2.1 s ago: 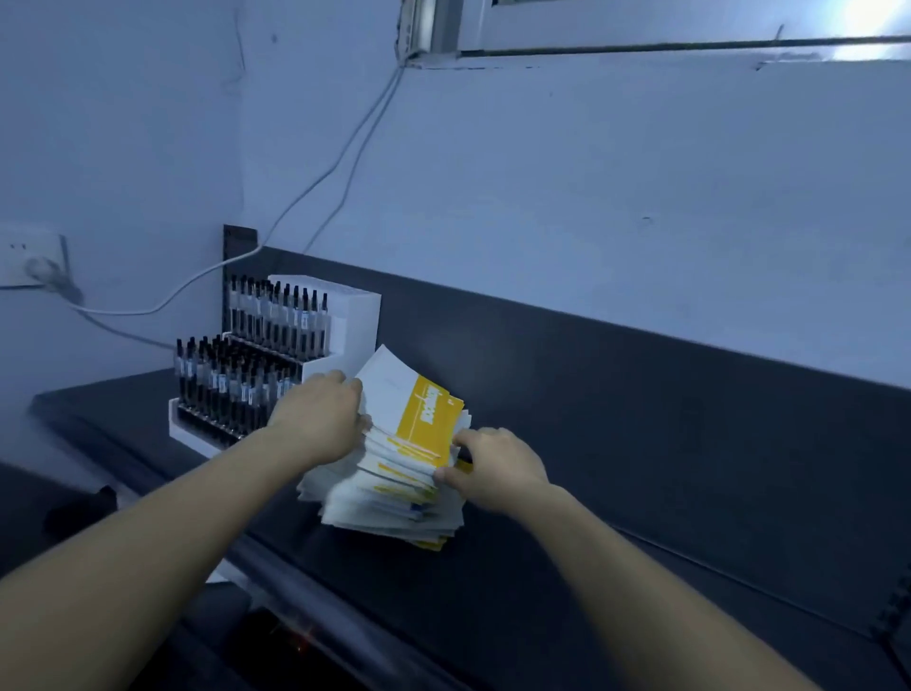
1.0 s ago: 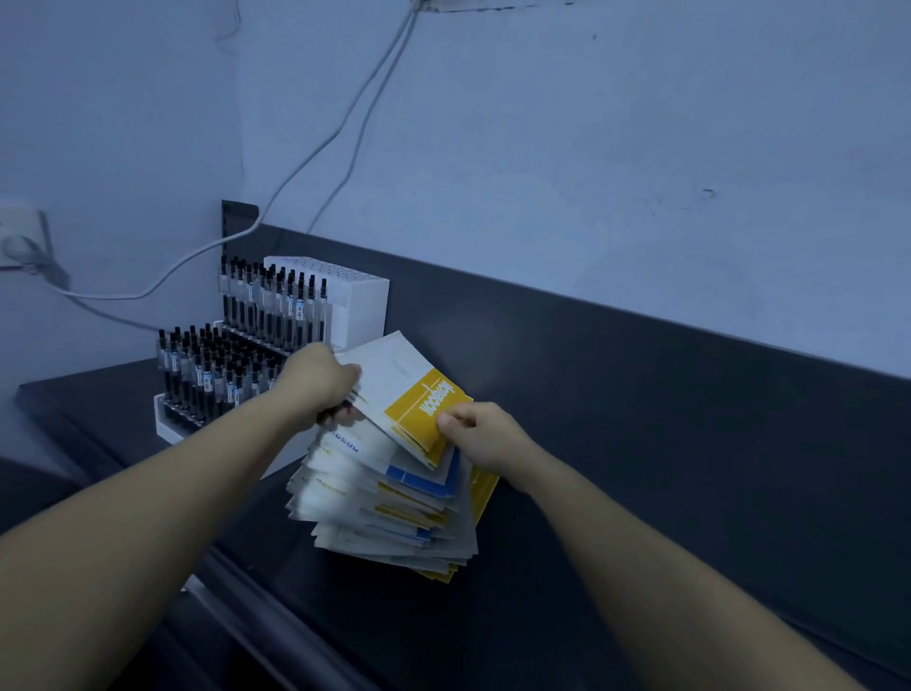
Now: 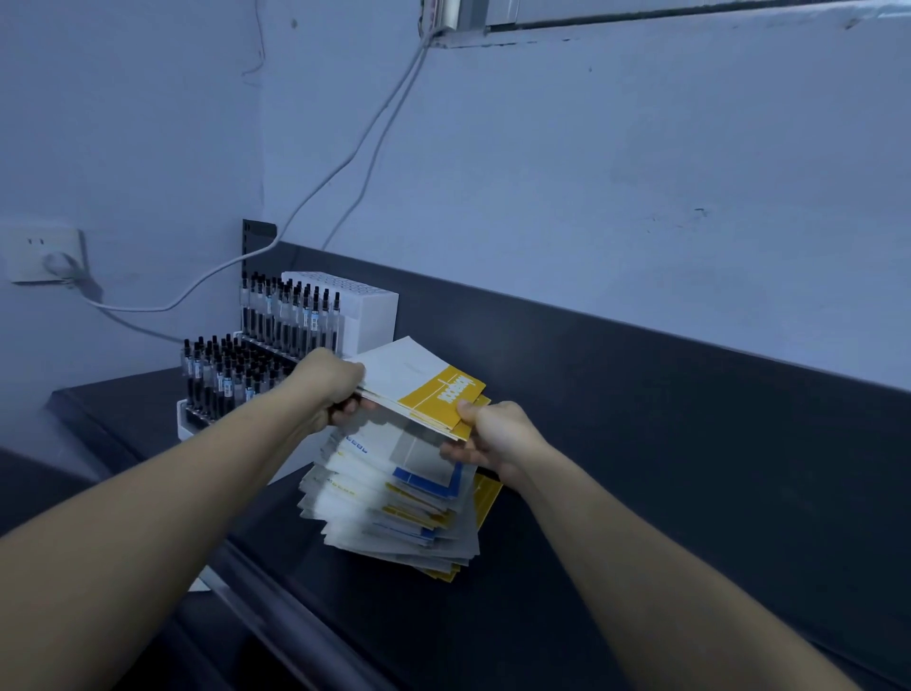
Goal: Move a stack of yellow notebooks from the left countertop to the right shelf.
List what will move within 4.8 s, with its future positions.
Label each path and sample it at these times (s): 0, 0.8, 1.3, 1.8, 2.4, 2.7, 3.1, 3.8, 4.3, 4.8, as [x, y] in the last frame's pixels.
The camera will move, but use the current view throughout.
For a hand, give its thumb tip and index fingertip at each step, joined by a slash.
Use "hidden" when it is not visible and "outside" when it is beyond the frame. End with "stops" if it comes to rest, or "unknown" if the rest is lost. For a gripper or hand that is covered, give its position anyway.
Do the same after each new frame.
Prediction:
stack of yellow notebooks: [416, 386] [424, 406] [527, 388] [804, 539] outside hidden hidden hidden hidden hidden
left hand: [353, 377]/[359, 393] [373, 384]/[340, 415] [444, 374]/[449, 396] [651, 476]/[657, 498] outside outside unknown
right hand: [454, 406]/[449, 414] [453, 437]/[448, 425] [554, 424]/[556, 395] [831, 546]/[808, 524] outside unknown

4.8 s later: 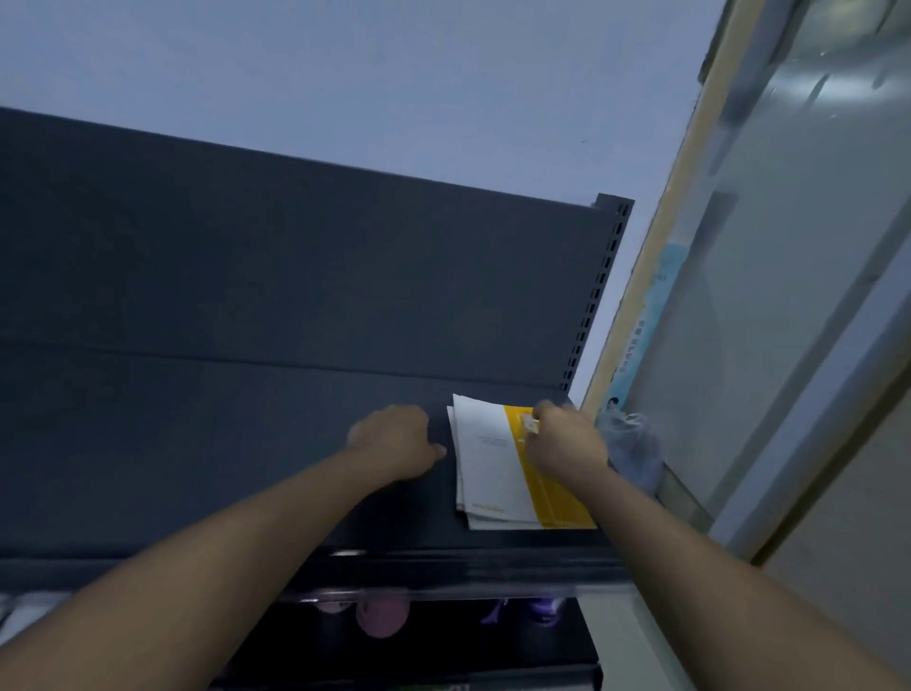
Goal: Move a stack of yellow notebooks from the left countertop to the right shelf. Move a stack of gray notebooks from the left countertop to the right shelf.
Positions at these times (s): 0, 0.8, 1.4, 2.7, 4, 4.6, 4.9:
stack of yellow notebooks: [515, 466] [476, 438] stops
left hand: [443, 443]/[417, 443] outside outside outside outside outside outside
right hand: [535, 430]/[538, 416] outside outside outside outside outside outside

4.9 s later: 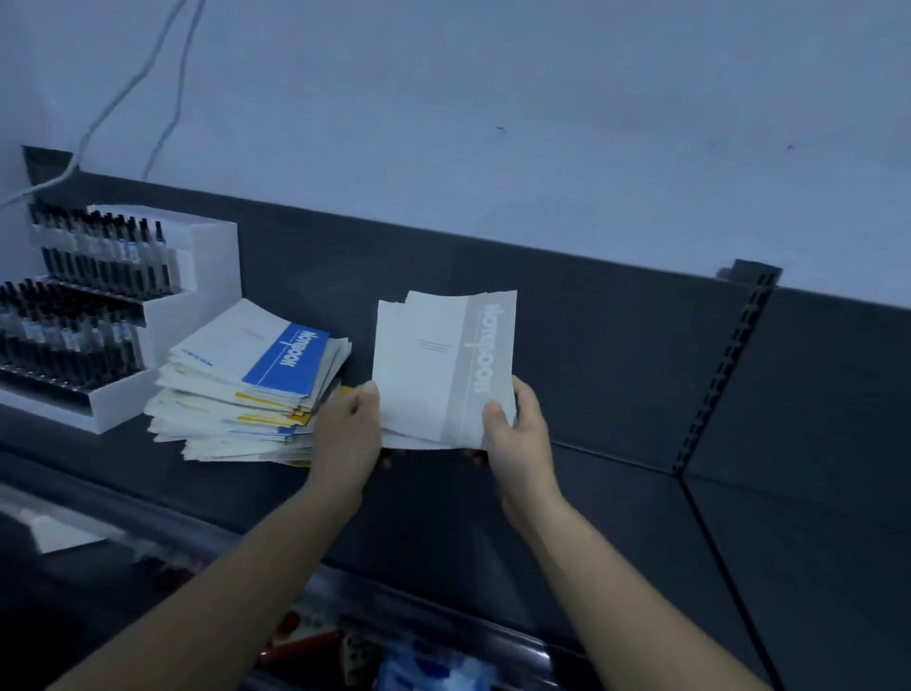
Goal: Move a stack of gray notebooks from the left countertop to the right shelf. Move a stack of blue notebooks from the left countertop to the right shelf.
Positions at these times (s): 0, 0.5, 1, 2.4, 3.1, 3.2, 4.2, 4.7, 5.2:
stack of gray notebooks: [444, 369] [724, 484] outside outside outside stops
left hand: [367, 383]/[387, 414] [615, 518]/[653, 463] outside outside outside outside outside/[287, 649] [220, 457]/[201, 446] [191, 342]/[178, 342]
right hand: [491, 405]/[491, 371] [791, 537]/[781, 489] outside outside outside outside [461, 607]/[445, 534] [325, 445]/[330, 408] [265, 391]/[288, 358]

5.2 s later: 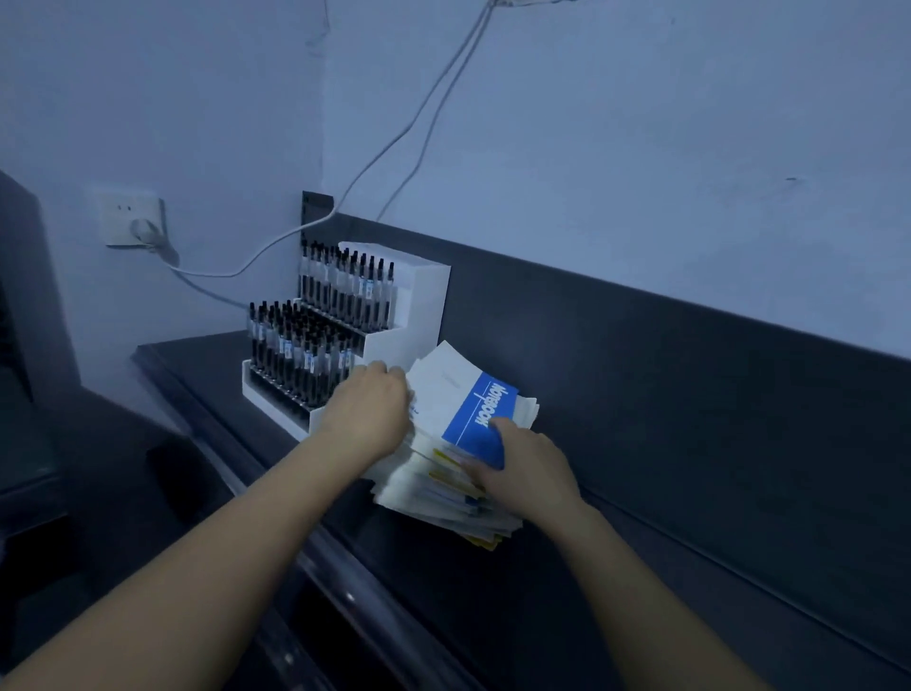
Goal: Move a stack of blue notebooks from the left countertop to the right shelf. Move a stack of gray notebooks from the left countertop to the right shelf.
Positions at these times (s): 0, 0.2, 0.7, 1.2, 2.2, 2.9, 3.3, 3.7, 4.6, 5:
stack of blue notebooks: [458, 400] [451, 388] [427, 377] [481, 341] outside hidden hidden hidden hidden hidden
left hand: [405, 387]/[393, 384] [422, 381]/[395, 375] [389, 367]/[384, 371] [436, 352]/[443, 354] outside unknown
right hand: [463, 455]/[487, 419] [457, 449]/[472, 403] [453, 450]/[466, 397] [530, 386]/[502, 389] outside unknown

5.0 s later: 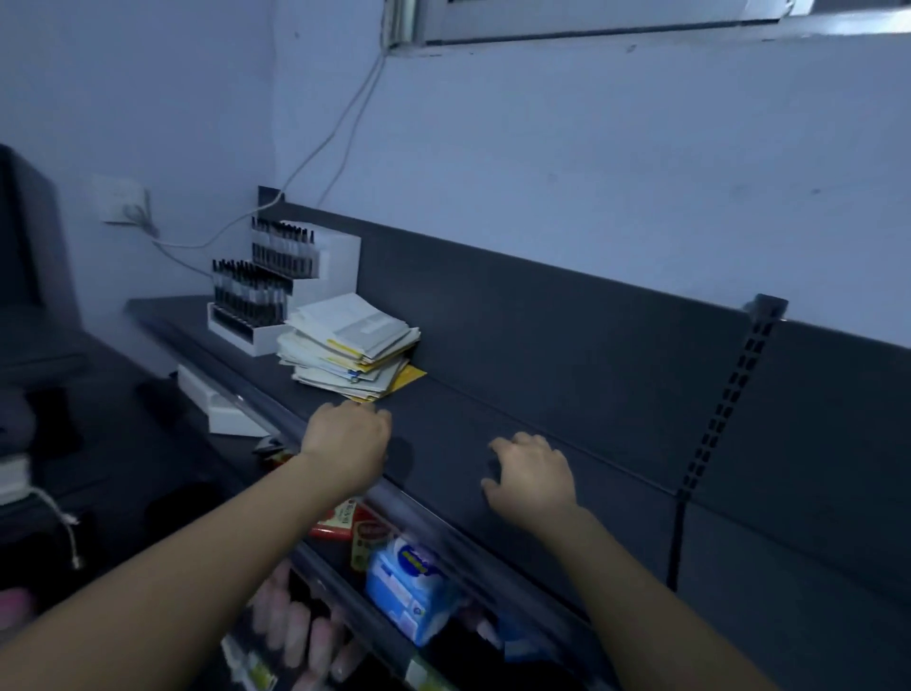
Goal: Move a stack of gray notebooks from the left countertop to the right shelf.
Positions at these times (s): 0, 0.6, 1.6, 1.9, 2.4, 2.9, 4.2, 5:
stack of gray notebooks: [350, 325] [350, 325] [360, 314] [362, 312] [362, 316] [427, 336] [882, 626] outside
left hand: [390, 442]/[379, 415] [324, 356]/[317, 343] [342, 313]/[318, 302] [347, 296]/[326, 308] [340, 313]/[341, 309] [382, 326]/[395, 317] [826, 628]/[818, 612] outside
right hand: [482, 470]/[491, 443] [380, 378]/[395, 370] [376, 359]/[370, 346] [381, 330]/[380, 331] [391, 318]/[395, 329] [438, 348]/[440, 359] outside outside

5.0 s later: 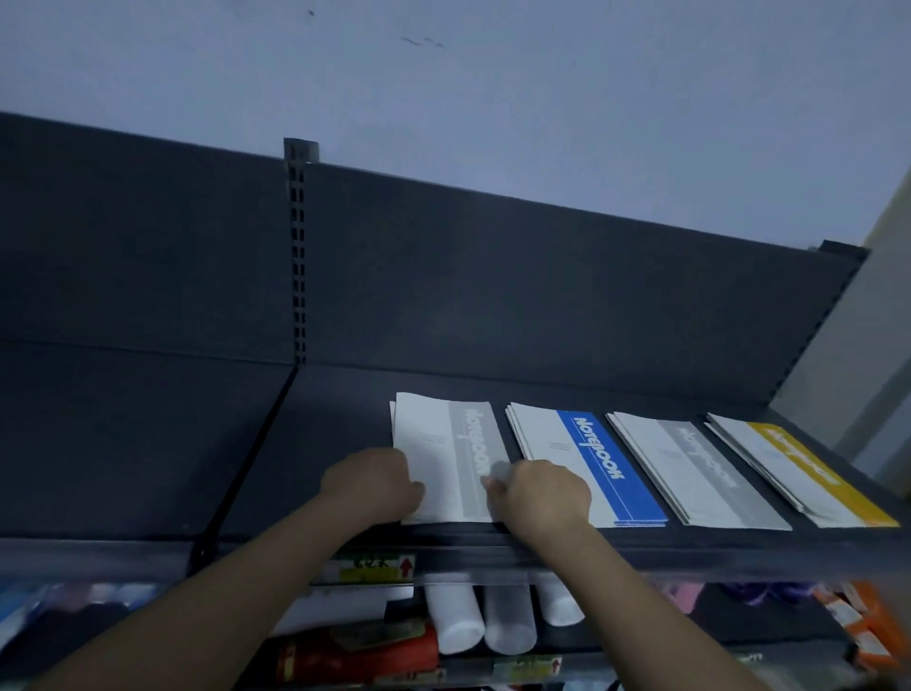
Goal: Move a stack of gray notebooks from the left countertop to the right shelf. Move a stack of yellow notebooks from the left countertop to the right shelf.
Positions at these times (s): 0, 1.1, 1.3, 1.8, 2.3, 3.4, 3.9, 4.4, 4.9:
stack of gray notebooks: [450, 457] [401, 409] stops
stack of yellow notebooks: outside outside outside outside outside outside outside [25, 301] [248, 380]
left hand: [422, 478]/[397, 480] outside outside outside outside outside outside outside/[7, 311] [197, 393]/[218, 388]
right hand: [492, 466]/[508, 473] outside outside outside outside outside outside [90, 342]/[81, 315] [298, 404]/[292, 377]

